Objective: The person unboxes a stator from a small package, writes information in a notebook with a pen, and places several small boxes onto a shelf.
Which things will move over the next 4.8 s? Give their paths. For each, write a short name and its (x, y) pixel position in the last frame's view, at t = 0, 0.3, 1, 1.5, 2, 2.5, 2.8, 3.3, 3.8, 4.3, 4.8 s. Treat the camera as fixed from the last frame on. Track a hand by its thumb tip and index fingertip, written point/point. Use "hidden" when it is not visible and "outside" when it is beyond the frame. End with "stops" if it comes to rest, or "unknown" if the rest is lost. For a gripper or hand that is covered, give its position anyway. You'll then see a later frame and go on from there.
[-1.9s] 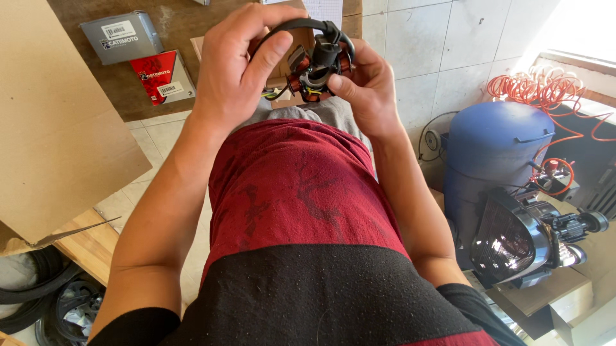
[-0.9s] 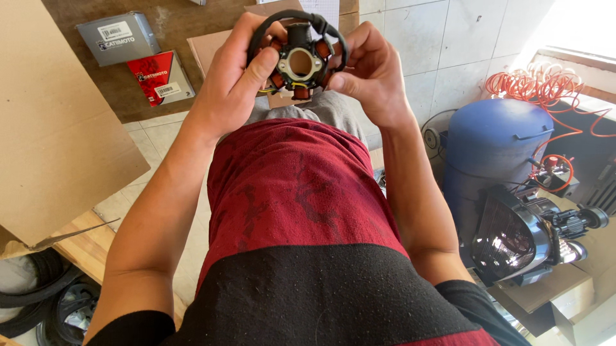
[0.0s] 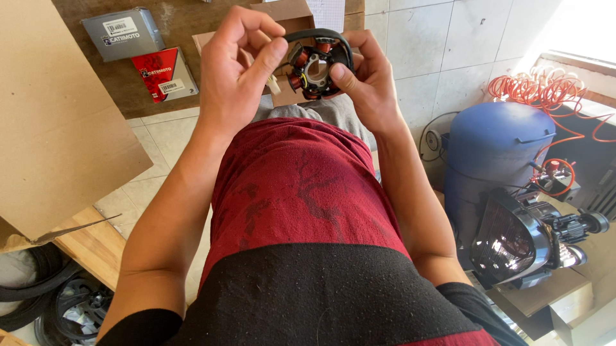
stator coil with black cable: (317, 69) (312, 83) (307, 102) (327, 73) (320, 61) (307, 57) (289, 67) (270, 62) (270, 57) (271, 55) (270, 51)
left hand: (285, 39)/(279, 36) (275, 36)/(277, 19) (307, 45)/(303, 31) (292, 57)/(296, 41) (306, 65)/(291, 26) (312, 84)/(292, 18) (273, 58)/(286, 15) (252, 48)/(280, 19) (256, 40)/(280, 12) (250, 34)/(286, 13) (241, 28)/(286, 5)
right hand: (332, 69)/(337, 48) (327, 86)/(325, 61) (313, 106)/(306, 77) (344, 74)/(342, 47) (330, 74)/(344, 53) (298, 76)/(317, 74) (303, 110)/(325, 72) (313, 82)/(303, 84) (323, 92)/(306, 86) (319, 93)/(307, 89) (307, 88)/(305, 44)

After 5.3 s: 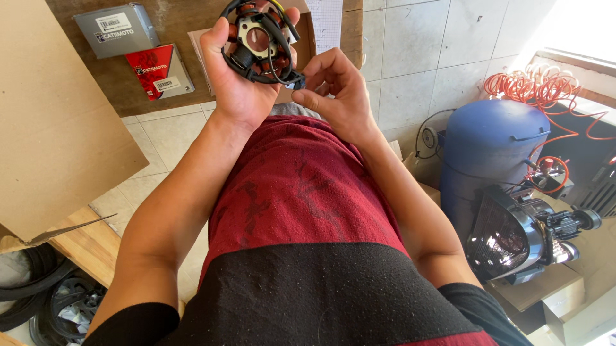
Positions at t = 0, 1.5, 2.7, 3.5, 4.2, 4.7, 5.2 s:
stator coil with black cable: (258, 41) (260, 44) (287, 54) (289, 63) (290, 68) (271, 77) (264, 84)
left hand: (224, 20)/(269, 6) (228, 25)/(272, 8) (278, 51)/(289, 7) (276, 55)/(302, 17) (281, 58)/(307, 27) (258, 61)/(285, 38) (254, 65)/(290, 47)
right hand: (292, 95)/(310, 76) (295, 99)/(314, 84) (304, 64)/(309, 47) (291, 62)/(312, 50) (296, 66)/(302, 71) (279, 78)/(284, 79) (275, 73)/(276, 75)

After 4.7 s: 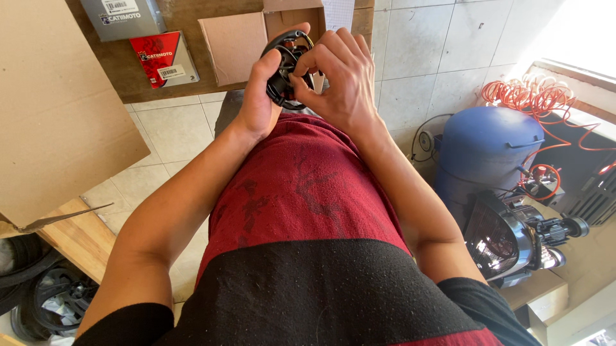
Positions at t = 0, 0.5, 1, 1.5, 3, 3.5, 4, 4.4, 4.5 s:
stator coil with black cable: (289, 70) (280, 77) (291, 59) (298, 48) (307, 40) (300, 41) (288, 42) (285, 44) (283, 46)
red and grey Catimoto stator box: (292, 25) (292, 25) (292, 25) (292, 25) (292, 25) (292, 25) (292, 25) (274, 37) (274, 39)
left hand: (277, 52)/(304, 31) (272, 57)/(307, 41) (280, 38)/(312, 28) (290, 26)/(295, 29) (288, 35)/(294, 8) (280, 45)/(282, 17) (284, 64)/(271, 17) (277, 59)/(270, 23) (272, 54)/(269, 24)
right hand: (296, 71)/(302, 73) (292, 66)/(293, 68) (317, 56)/(331, 14) (308, 49)/(317, 14) (314, 39)/(326, 7) (308, 46)/(319, 13) (298, 41)/(302, 10) (294, 45)/(299, 14) (295, 47)/(296, 20)

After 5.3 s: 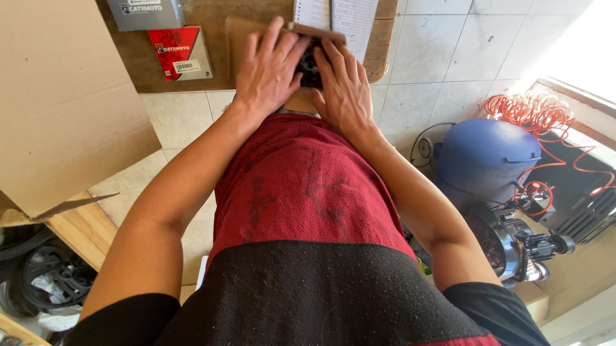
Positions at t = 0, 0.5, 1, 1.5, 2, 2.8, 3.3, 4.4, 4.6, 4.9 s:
stator coil with black cable: (310, 63) (313, 49) (307, 51) (307, 51) (307, 51) (307, 51) (307, 51) hidden hidden hidden
left hand: (301, 75)/(306, 34) (303, 70)/(304, 26) (297, 70)/(302, 69) (278, 110)/(258, 80) (287, 107)/(259, 71) (293, 79)/(276, 62) (315, 76)/(312, 102) (295, 69)/(289, 12) (290, 66)/(294, 48) (279, 72)/(299, 51)
right hand: (313, 91)/(318, 47) (307, 96)/(312, 55) (320, 111)/(318, 94) (325, 88)/(331, 75) (304, 115)/(336, 67) (328, 82)/(337, 75) (336, 74)/(336, 41) (322, 77)/(335, 70) (335, 73)/(337, 72) (324, 82)/(337, 68)

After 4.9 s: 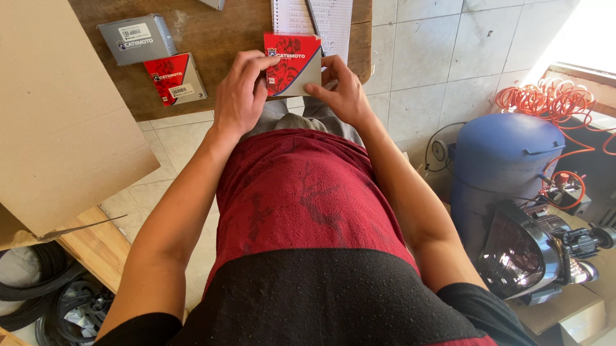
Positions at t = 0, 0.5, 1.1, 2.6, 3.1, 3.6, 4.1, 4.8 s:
red and grey Catimoto stator box: (293, 65) (293, 66) (286, 69) (298, 92) (293, 95) (282, 93) (277, 87) (275, 88)
dark pen: (313, 17) (313, 17) (313, 17) (313, 17) (313, 17) (318, 34) (347, 27) (317, 36)
left hand: (260, 80)/(275, 58) (282, 102)/(274, 64) (271, 80)/(256, 50) (263, 62)/(272, 52) (282, 117)/(274, 76) (275, 113)/(262, 76) (270, 111)/(257, 72) (270, 110)/(253, 72)
right hand: (306, 85)/(318, 71) (306, 90)/(324, 75) (300, 94)/(310, 75) (290, 116)/(303, 74) (300, 112)/(312, 73) (319, 45)/(336, 42) (357, 60)/(355, 52) (309, 74)/(310, 50)

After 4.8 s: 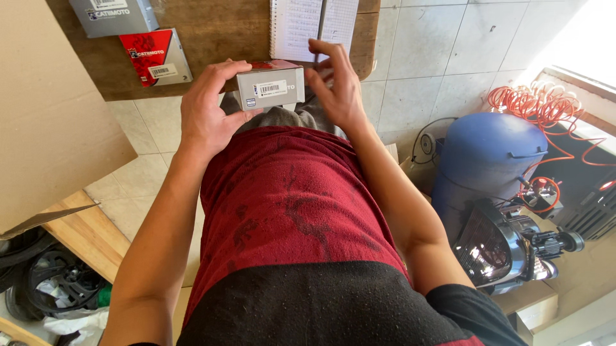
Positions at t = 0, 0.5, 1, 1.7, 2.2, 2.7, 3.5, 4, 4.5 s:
red and grey Catimoto stator box: (270, 86) (261, 90) (262, 123) (115, 311) outside outside outside outside outside
dark pen: (321, 29) (306, 34) stops
left hand: (263, 108)/(247, 66) (246, 119)/(223, 80) (258, 168)/(224, 143) outside/(59, 322) outside outside outside outside outside
right hand: (309, 71)/(311, 44) (298, 81)/(306, 55) (292, 78)/(288, 80) (159, 307)/(124, 263) outside outside outside outside outside

